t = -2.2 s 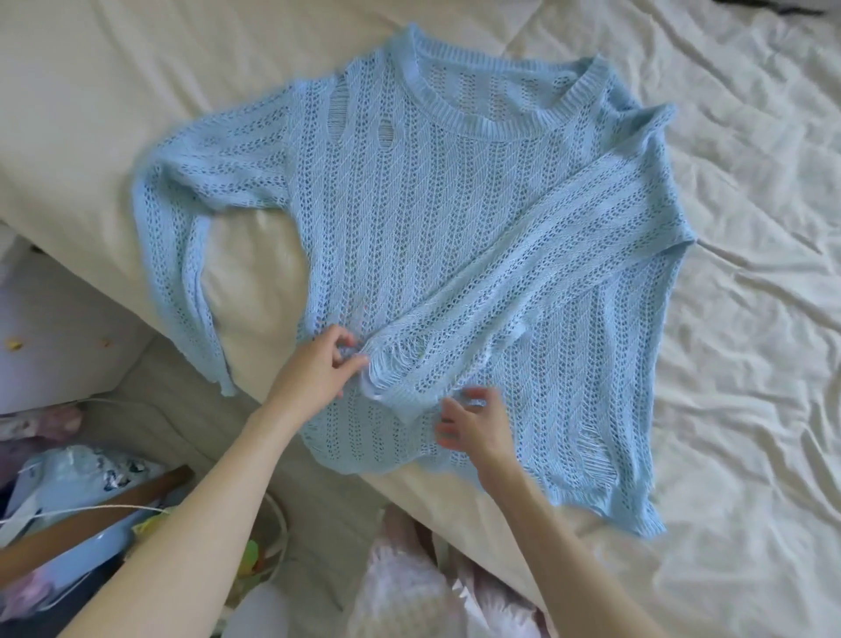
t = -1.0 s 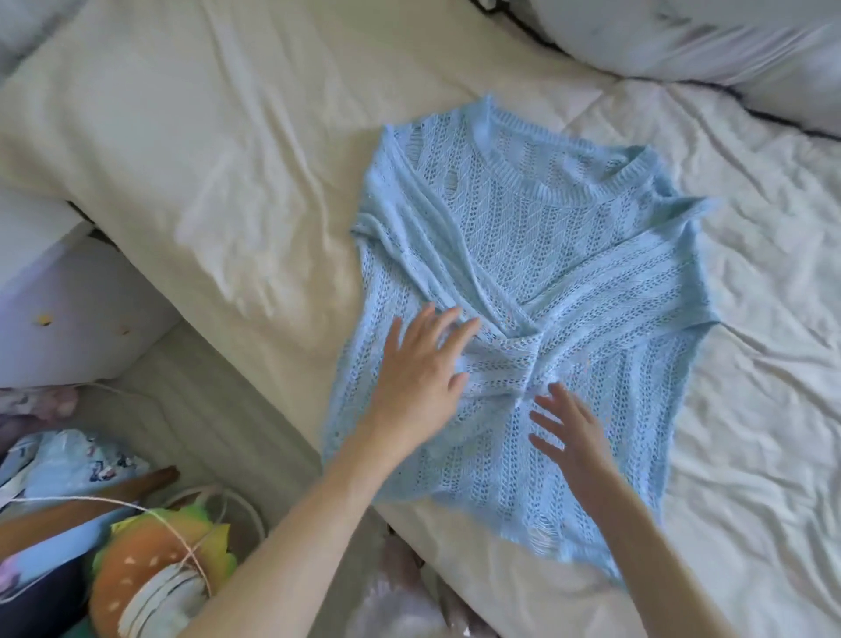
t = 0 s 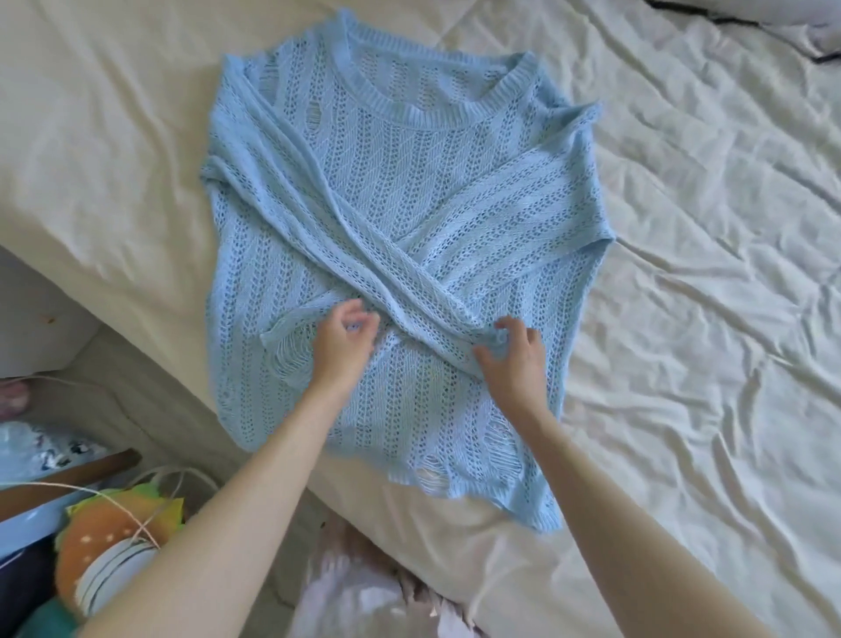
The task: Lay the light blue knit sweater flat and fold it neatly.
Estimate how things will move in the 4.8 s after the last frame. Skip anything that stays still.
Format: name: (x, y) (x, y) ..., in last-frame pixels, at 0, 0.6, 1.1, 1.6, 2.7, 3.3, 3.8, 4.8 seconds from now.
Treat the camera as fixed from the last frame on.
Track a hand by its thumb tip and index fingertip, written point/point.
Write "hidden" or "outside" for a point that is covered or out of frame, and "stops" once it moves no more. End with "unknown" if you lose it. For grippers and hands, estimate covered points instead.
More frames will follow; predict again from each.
light blue knit sweater: (401, 263) (413, 271) (413, 272) (382, 246) (391, 249) (405, 261) (394, 281) (411, 422)
left hand: (374, 311)/(363, 301) (365, 309)/(366, 303) (257, 255)/(259, 246) (226, 192)/(221, 194) (234, 181)/(222, 217) (252, 401)/(251, 397) (197, 463)/(198, 448) outside
right hand: (478, 344)/(493, 324) (514, 341)/(514, 371) (454, 267)/(462, 259) (284, 94)/(288, 104) (372, 178)/(371, 177) (418, 412)/(429, 368) (529, 473)/(534, 493) outside/(670, 625)

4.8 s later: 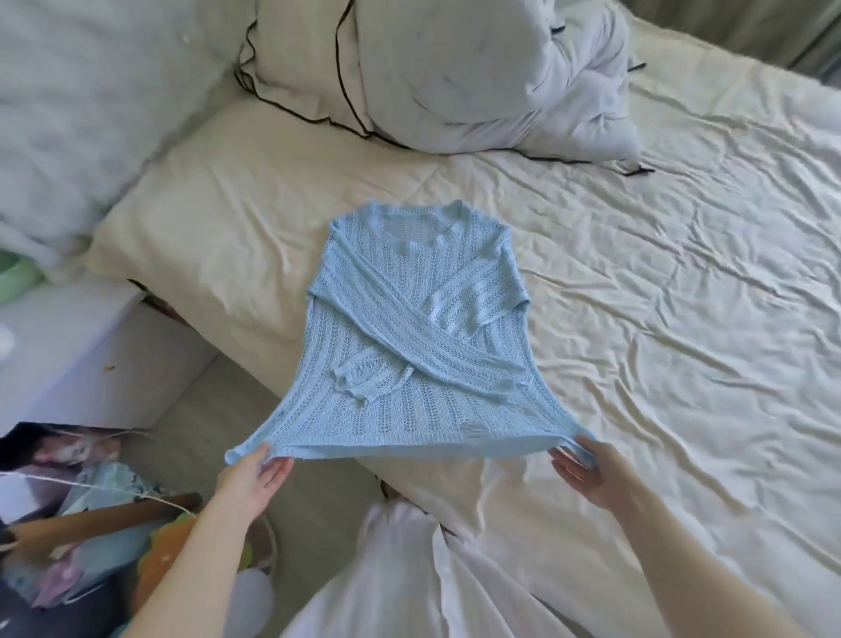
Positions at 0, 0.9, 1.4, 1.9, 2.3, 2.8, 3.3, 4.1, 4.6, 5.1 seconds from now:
light blue knit sweater: (418, 335) (411, 249) (413, 268) (412, 273) (411, 270) (412, 266) (413, 242) (474, 253) (473, 258) (469, 324)
left hand: (276, 449)/(274, 449) (296, 177)/(304, 176) (360, 257)/(356, 248) (368, 228)/(380, 223) (369, 199)/(361, 191) (317, 285)/(308, 300) (329, 254)/(328, 255) (434, 295)/(442, 295) (425, 312)/(446, 296) (425, 352)/(441, 344)
right hand: (569, 440)/(565, 435) (534, 186)/(526, 183) (454, 275)/(454, 255) (447, 228)/(447, 224) (477, 207)/(482, 203) (528, 280)/(532, 284) (418, 300)/(418, 292) (522, 291)/(522, 287) (515, 293)/(517, 293) (524, 355)/(536, 354)

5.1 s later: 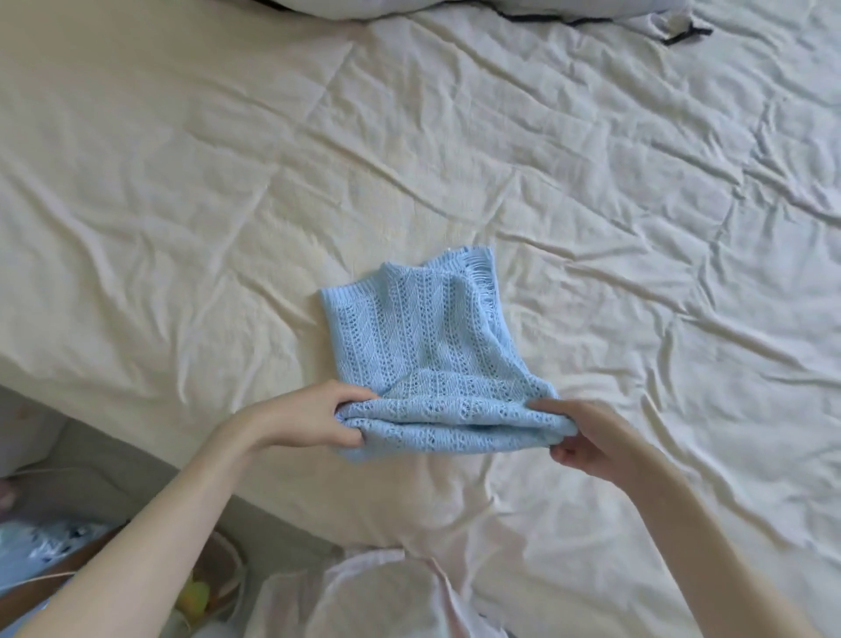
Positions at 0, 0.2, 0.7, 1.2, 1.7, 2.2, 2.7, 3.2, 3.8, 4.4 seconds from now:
light blue knit sweater: (431, 362) (423, 333) (408, 307) (407, 308) (410, 306) (403, 342) (547, 565) outside outside outside
left hand: (362, 441)/(389, 422) (354, 332)/(351, 307) (395, 323)/(387, 285) (370, 302)/(368, 273) (333, 298)/(334, 303) (324, 316)/(327, 320) (448, 497)/(449, 498) outside outside outside
right hand: (522, 413)/(541, 412) (522, 323)/(522, 330) (431, 303)/(433, 270) (452, 276)/(447, 263) (477, 275)/(480, 292) (471, 315)/(467, 320) (667, 570)/(638, 551) outside outside outside

